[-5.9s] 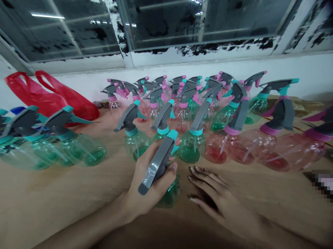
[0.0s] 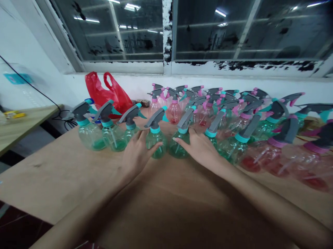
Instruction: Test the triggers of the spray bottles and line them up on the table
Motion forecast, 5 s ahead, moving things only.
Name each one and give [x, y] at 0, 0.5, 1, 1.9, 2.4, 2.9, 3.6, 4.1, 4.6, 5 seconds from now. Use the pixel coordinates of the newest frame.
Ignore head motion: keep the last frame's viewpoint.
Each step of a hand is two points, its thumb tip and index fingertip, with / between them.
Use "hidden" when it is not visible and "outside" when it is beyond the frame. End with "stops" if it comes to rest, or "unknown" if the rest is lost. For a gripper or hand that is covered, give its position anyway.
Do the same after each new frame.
green spray bottle with grey and teal trigger: [182, 135] [183, 144] [206, 194] hidden hidden [233, 165] stops
left hand: [159, 142]/[152, 132] [156, 157]/[147, 141] [238, 194]/[222, 159] unknown
right hand: [177, 137]/[186, 128] [178, 148]/[186, 138] [198, 208]/[194, 178] [251, 212]/[238, 179] [249, 206]/[237, 178] stops

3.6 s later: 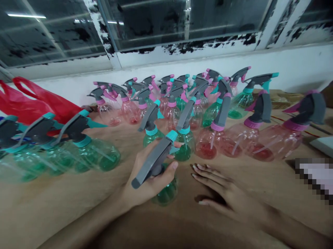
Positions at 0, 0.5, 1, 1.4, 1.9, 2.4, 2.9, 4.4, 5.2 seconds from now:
left hand: [175, 163]/[182, 148] [174, 164]/[180, 146] [174, 163]/[181, 146] [174, 160]/[182, 143] [172, 163]/[178, 141] [170, 165]/[180, 145] [170, 165]/[179, 141] [169, 162]/[178, 145] [169, 161]/[177, 145]

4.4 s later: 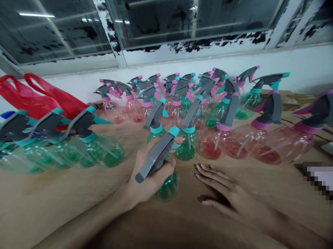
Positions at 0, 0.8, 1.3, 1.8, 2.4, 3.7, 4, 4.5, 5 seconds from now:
left hand: [173, 160]/[183, 143] [173, 160]/[181, 144] [173, 161]/[182, 144] [174, 160]/[183, 142] [173, 160]/[181, 145] [171, 155]/[175, 154] stops

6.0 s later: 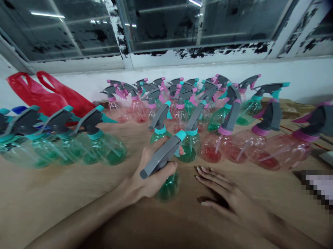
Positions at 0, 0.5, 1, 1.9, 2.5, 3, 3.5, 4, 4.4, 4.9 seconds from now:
left hand: [173, 162]/[178, 159] [175, 158]/[183, 148] [175, 155]/[177, 156] [176, 156]/[178, 157] [176, 156]/[179, 155] [175, 160]/[179, 155] [175, 155]/[182, 147] [175, 153]/[178, 151] stops

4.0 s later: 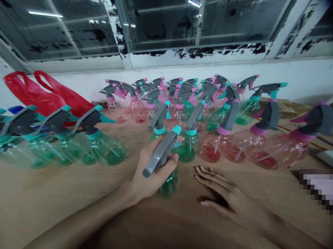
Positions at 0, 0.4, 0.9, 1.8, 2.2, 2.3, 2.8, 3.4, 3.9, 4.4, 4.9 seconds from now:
green spray bottle with grey and teal trigger: [165, 166] [165, 166] [165, 166] [165, 166] [165, 165] [165, 166] [164, 169] [166, 171] [164, 172] [142, 173] [127, 153]
left hand: [174, 153]/[177, 151] [175, 154]/[178, 150] [175, 153]/[179, 149] [175, 153]/[179, 146] [175, 153]/[179, 148] [176, 154]/[179, 150] [180, 156]/[181, 150] [181, 158]/[180, 141] [176, 174]/[167, 144] [149, 186]/[141, 165] [136, 166]/[122, 152]

